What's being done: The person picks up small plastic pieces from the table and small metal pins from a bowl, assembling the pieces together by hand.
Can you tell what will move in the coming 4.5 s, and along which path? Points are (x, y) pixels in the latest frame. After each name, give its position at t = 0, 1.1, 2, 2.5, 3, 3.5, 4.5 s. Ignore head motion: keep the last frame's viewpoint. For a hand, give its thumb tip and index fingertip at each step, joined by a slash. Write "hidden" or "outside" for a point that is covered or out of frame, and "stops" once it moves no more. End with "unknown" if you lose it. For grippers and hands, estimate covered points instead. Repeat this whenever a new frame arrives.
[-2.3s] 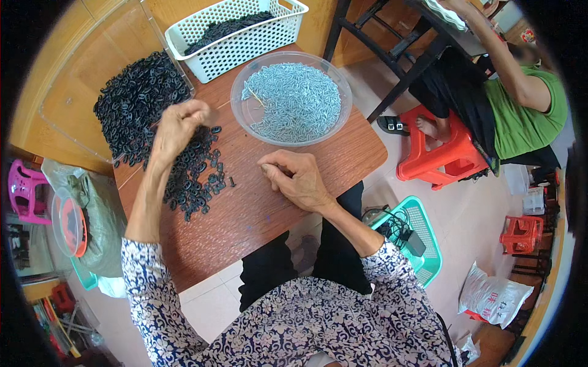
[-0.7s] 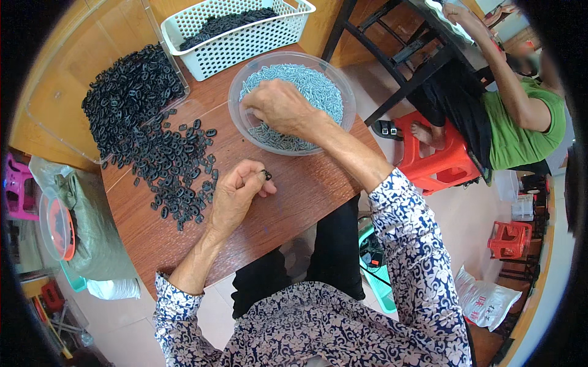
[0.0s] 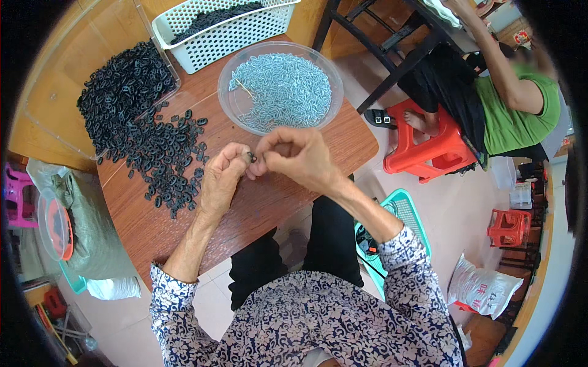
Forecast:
left hand: (244, 158)/(252, 158) (248, 159)/(255, 160) (253, 161)/(258, 162) (253, 163)/(255, 165) (251, 161)/(254, 164) (255, 163)/(259, 164) (226, 148)/(231, 147)

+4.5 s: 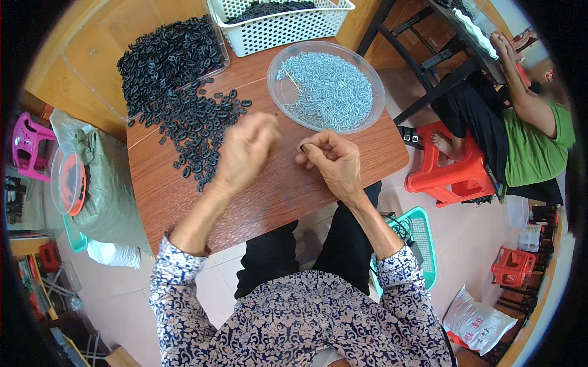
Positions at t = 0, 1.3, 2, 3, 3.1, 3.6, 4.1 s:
left hand: (269, 131)/(273, 132) (218, 78)/(214, 84) (248, 107)/(243, 102) (289, 132)/(299, 135) (288, 131)/(299, 136) (290, 136)/(296, 142) (300, 140)/(301, 153)
right hand: (305, 149)/(305, 148) (306, 153)/(304, 152) (303, 153)/(302, 153) (313, 145)/(307, 136) stops

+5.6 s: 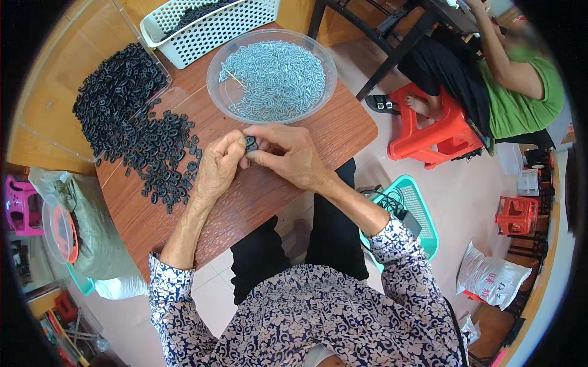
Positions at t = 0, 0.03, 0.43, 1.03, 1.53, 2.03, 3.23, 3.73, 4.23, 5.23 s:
left hand: (240, 141)/(243, 157) (240, 141)/(243, 157) (240, 140)/(242, 155) (241, 140)/(242, 157) (244, 143)/(245, 160) (241, 139)/(245, 154) (143, 102)/(147, 98) (166, 112)/(166, 112) (174, 112)/(173, 114) (207, 104)/(203, 105)
right hand: (255, 153)/(249, 132) (255, 155)/(248, 131) (250, 161)/(245, 136) (251, 156)/(245, 136) (253, 154)/(249, 140) (252, 154)/(246, 135) (257, 150)/(250, 146) stops

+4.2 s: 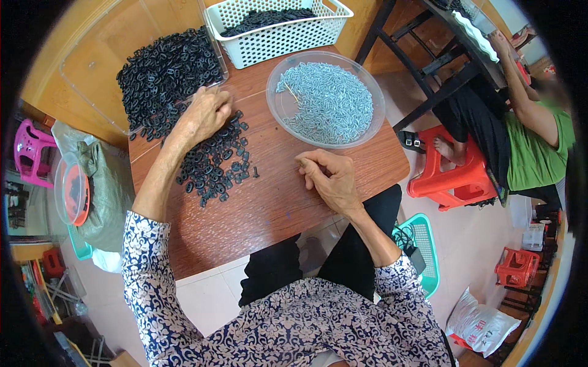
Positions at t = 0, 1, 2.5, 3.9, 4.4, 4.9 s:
left hand: (226, 110)/(223, 111) (259, 110)/(255, 110) (294, 161)/(299, 159) (288, 160)/(300, 157) (290, 160)/(298, 155) (290, 155)/(299, 150)

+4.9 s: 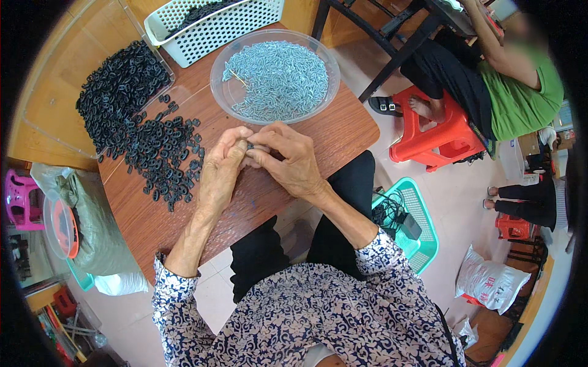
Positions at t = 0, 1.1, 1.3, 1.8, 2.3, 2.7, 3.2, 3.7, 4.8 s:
small black plastic piece: (249, 146) (258, 151) (260, 151) (258, 150) (260, 151) (261, 152) (259, 150) (252, 146) (257, 153)
left hand: (242, 141)/(251, 134) (247, 150)/(258, 151) (251, 151)/(261, 153) (250, 149)/(260, 153) (251, 151)/(261, 155) (252, 151)/(262, 155) (251, 150)/(260, 153) (245, 145)/(256, 146) (248, 150)/(257, 152)
right hand: (256, 153)/(254, 141) (254, 96)/(253, 92) (245, 86)/(245, 88) (243, 77)/(239, 77) (244, 74)/(243, 75) (229, 86)/(230, 83) (232, 85)/(235, 83) (257, 145)/(254, 140) (265, 144)/(261, 140)

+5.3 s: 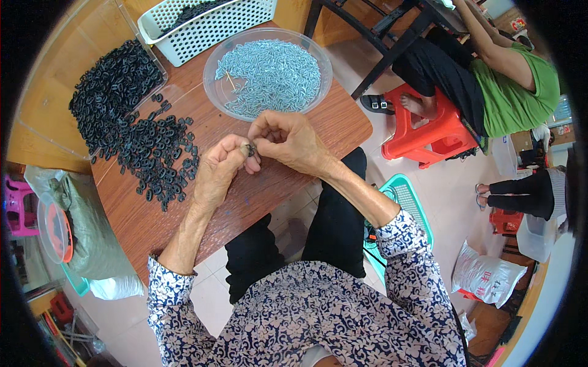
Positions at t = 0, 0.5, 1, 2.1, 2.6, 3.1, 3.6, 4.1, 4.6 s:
small black plastic piece: (251, 150) (250, 149) (249, 149) (247, 145) (245, 145) (243, 139) (254, 142) stops
left hand: (243, 149)/(253, 152) (244, 149)/(252, 149) (243, 149)/(251, 150) (244, 148)/(252, 149) (240, 146)/(248, 147) (240, 142)/(249, 143) (175, 115)/(179, 111) (175, 104)/(176, 101) (170, 120)/(170, 117)

